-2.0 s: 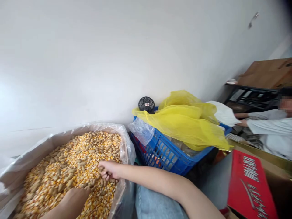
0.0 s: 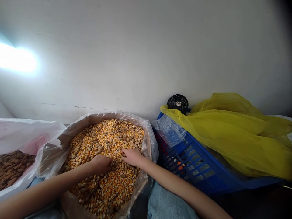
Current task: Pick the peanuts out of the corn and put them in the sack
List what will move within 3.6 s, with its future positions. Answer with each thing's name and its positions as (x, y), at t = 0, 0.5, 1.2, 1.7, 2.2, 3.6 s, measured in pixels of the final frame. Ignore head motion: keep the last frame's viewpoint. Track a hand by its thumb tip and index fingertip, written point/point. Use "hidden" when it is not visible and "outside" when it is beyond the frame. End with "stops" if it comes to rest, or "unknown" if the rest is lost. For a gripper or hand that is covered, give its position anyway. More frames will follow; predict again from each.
handful of peanuts in shells: (131, 146) (131, 148) (131, 152) (134, 148) (137, 144) (139, 144)
small handful of peanuts in shells: hidden hidden hidden hidden (107, 153) (110, 159)
left hand: (110, 166)/(109, 166) (110, 165)/(110, 159) (111, 162)/(109, 163) (112, 172)/(112, 171) (112, 143)/(109, 154) (117, 148)/(116, 157)
right hand: (122, 158)/(123, 155) (125, 145)/(126, 148) (125, 143)/(127, 150) (131, 159)/(127, 158) (138, 135)/(135, 138) (137, 136)/(135, 136)

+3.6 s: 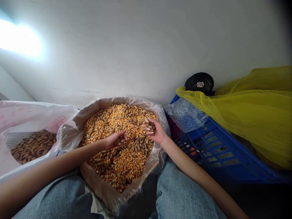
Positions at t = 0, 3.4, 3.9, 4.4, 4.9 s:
right hand: (148, 119)/(145, 119) (134, 139)/(136, 138) (134, 140)/(136, 138) (135, 138)/(136, 137) (135, 136)/(136, 136)

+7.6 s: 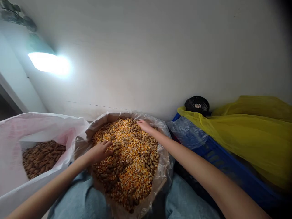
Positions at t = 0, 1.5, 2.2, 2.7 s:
handful of peanuts in shells: hidden (139, 136) (134, 138) (133, 136)
left hand: (111, 151)/(113, 145) (131, 138)/(133, 133) (130, 134)/(132, 132) (128, 129)/(131, 128)
right hand: (137, 122)/(136, 125) (144, 129)/(139, 130) (138, 133)/(133, 131) (140, 129)/(133, 127)

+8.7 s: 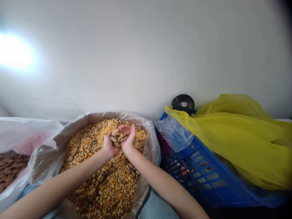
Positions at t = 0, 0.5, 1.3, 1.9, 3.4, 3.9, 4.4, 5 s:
handful of peanuts in shells: (119, 137) (116, 135) (115, 135) (114, 134) (110, 150) (15, 136) hidden hidden
left hand: (114, 132)/(119, 128) (110, 128)/(114, 124) (107, 127)/(111, 123) (105, 126)/(107, 125) (18, 141)/(27, 136) (95, 175)/(102, 167) (94, 136)/(94, 129) (111, 119)/(113, 118)
right hand: (133, 125)/(127, 127) (130, 126)/(125, 126) (129, 128)/(122, 126) (125, 130)/(121, 128) (106, 141)/(106, 142) (28, 107)/(26, 111) (136, 123)/(136, 126) (117, 121)/(116, 121)

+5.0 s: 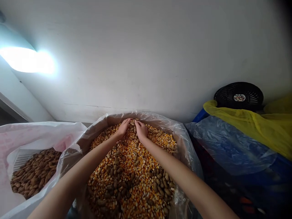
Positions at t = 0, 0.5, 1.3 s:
right hand: (137, 123)/(136, 123) (144, 129)/(138, 130) (151, 128)/(146, 129)

